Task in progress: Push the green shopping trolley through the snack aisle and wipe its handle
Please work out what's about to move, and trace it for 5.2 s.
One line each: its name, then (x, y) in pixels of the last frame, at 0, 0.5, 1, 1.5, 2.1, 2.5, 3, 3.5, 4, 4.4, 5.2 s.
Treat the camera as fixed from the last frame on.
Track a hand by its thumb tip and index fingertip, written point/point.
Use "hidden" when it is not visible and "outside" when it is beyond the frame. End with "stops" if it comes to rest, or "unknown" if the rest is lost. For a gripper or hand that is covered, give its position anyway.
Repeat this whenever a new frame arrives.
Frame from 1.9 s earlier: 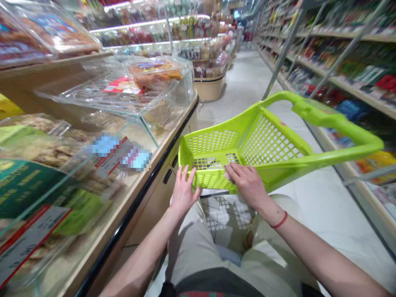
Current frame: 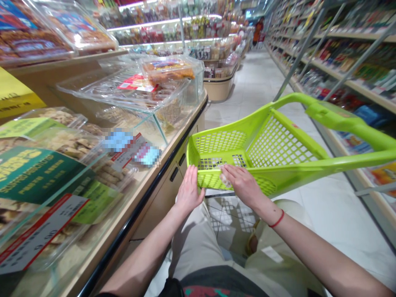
small white patterned cloth: (225, 177) (227, 178) (228, 178) (229, 179) (230, 180) (219, 177) (241, 177) (261, 176) (237, 177) (263, 175) (297, 172)
left hand: (202, 188)/(197, 168) (202, 188)/(197, 168) (203, 187)/(196, 168) (203, 187)/(197, 168) (204, 186)/(197, 168) (207, 187)/(205, 168) (214, 188)/(211, 167) (222, 188)/(222, 168) (222, 188)/(224, 168) (226, 188)/(224, 167) (244, 188)/(247, 164)
right hand: (227, 178)/(220, 168) (199, 175)/(195, 172) (234, 174)/(224, 168) (201, 176)/(195, 171) (236, 179)/(226, 168) (224, 179)/(215, 168) (250, 179)/(239, 168) (273, 177)/(261, 164) (247, 180)/(235, 167) (274, 178)/(261, 164) (309, 177)/(295, 159)

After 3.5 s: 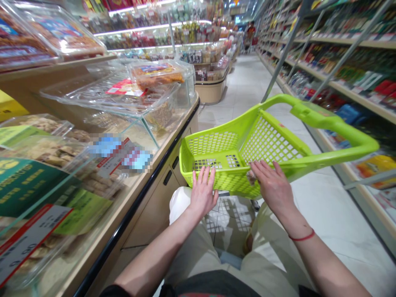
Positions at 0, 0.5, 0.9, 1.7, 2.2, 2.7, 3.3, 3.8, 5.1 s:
small white patterned cloth: (251, 176) (229, 178) (253, 174) (284, 170) (267, 173) (283, 170) (316, 159) (306, 164) (350, 152)
left hand: (215, 189)/(214, 170) (215, 189)/(216, 169) (219, 189)/(216, 168) (237, 188)/(238, 165) (236, 187)/(237, 166) (239, 186)/(238, 165) (248, 185)/(250, 164) (245, 184)/(250, 165) (244, 185)/(249, 166)
right hand: (263, 176)/(251, 164) (239, 180)/(226, 168) (264, 177)/(252, 164) (296, 174)/(282, 158) (277, 175)/(265, 162) (294, 173)/(282, 158) (342, 163)/(329, 150) (330, 164)/(316, 155) (354, 151)/(348, 141)

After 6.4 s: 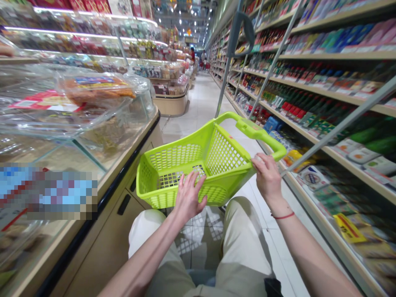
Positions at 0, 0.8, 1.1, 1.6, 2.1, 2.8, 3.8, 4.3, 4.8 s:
small white patterned cloth: (255, 166) (248, 171) (272, 168) (253, 169) (267, 171) (234, 172) (251, 180) (224, 174) (253, 181)
left hand: (203, 195)/(205, 178) (203, 195)/(205, 177) (203, 195)/(205, 177) (203, 196)/(205, 177) (200, 198)/(202, 178) (198, 199)/(197, 177) stops
right hand: (258, 165)/(250, 161) (250, 168)/(243, 165) (275, 152)/(270, 150) (253, 162)/(249, 160) (264, 158)/(261, 153) (239, 174)/(228, 165) (253, 169)/(242, 162) (229, 177)/(219, 167) (257, 173)/(244, 162)

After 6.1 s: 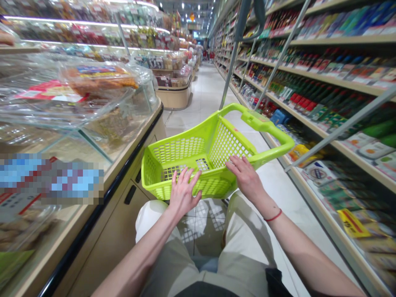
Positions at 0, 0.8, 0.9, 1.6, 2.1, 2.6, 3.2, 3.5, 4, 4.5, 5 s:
small white patterned cloth: (230, 167) (230, 167) (225, 168) (229, 168) (213, 173) (235, 165) (206, 172) (229, 168) (203, 174) (217, 171) (198, 175)
right hand: (238, 170)/(226, 164) (236, 172)/(225, 164) (232, 173)/(221, 166) (237, 173)/(226, 166) (222, 177)/(209, 172) (245, 171)/(231, 162) (213, 178)/(203, 173) (236, 172)/(224, 165) (211, 178)/(199, 173) (225, 174)/(213, 169) (206, 179)/(194, 174)

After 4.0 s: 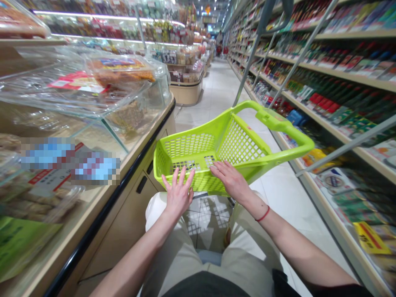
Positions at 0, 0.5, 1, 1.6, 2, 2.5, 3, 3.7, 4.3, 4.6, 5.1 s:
small white patterned cloth: (213, 170) (228, 169) (209, 171) (214, 170) (199, 174) (216, 170) (193, 173) (212, 171) (180, 176) (189, 174) (198, 172)
left hand: (190, 187)/(194, 171) (188, 187)/(189, 171) (187, 188)/(188, 171) (185, 187)/(184, 171) (184, 187)/(180, 170) (181, 188)/(179, 172) (180, 189)/(174, 172) stops
right hand: (222, 175)/(210, 169) (237, 173)/(225, 167) (216, 176)/(205, 170) (223, 174)/(210, 170) (205, 176)/(194, 171) (227, 172)/(213, 167) (198, 177)/(189, 170) (222, 173)/(208, 168) (184, 179)/(176, 171) (195, 180)/(186, 173) (201, 174)/(194, 169)

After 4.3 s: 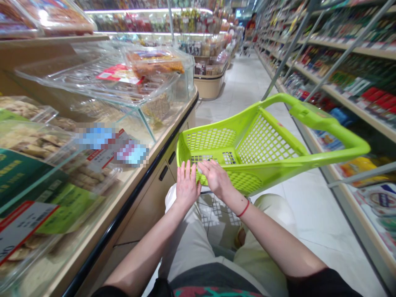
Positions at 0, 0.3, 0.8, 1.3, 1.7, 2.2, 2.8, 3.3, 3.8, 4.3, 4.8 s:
small white patterned cloth: (201, 169) (211, 168) (220, 167) (202, 168) (223, 167) (205, 167) (212, 166) (233, 166) (219, 166) (252, 165) (231, 168)
left hand: (198, 181)/(194, 165) (198, 182)/(195, 165) (198, 181)/(194, 165) (198, 181)/(194, 165) (198, 182)/(194, 165) (197, 181)/(194, 165) (198, 181)/(194, 165) (198, 181)/(194, 165) (215, 184)/(215, 163) (210, 181)/(212, 164) (208, 180)/(211, 164)
right hand: (205, 172)/(197, 164) (216, 175)/(207, 166) (223, 170)/(216, 163) (203, 173)/(196, 165) (226, 172)/(218, 164) (208, 173)/(201, 165) (211, 169)/(207, 165) (237, 171)/(228, 164) (222, 171)/(215, 163) (263, 171)/(248, 161) (238, 172)/(226, 165)

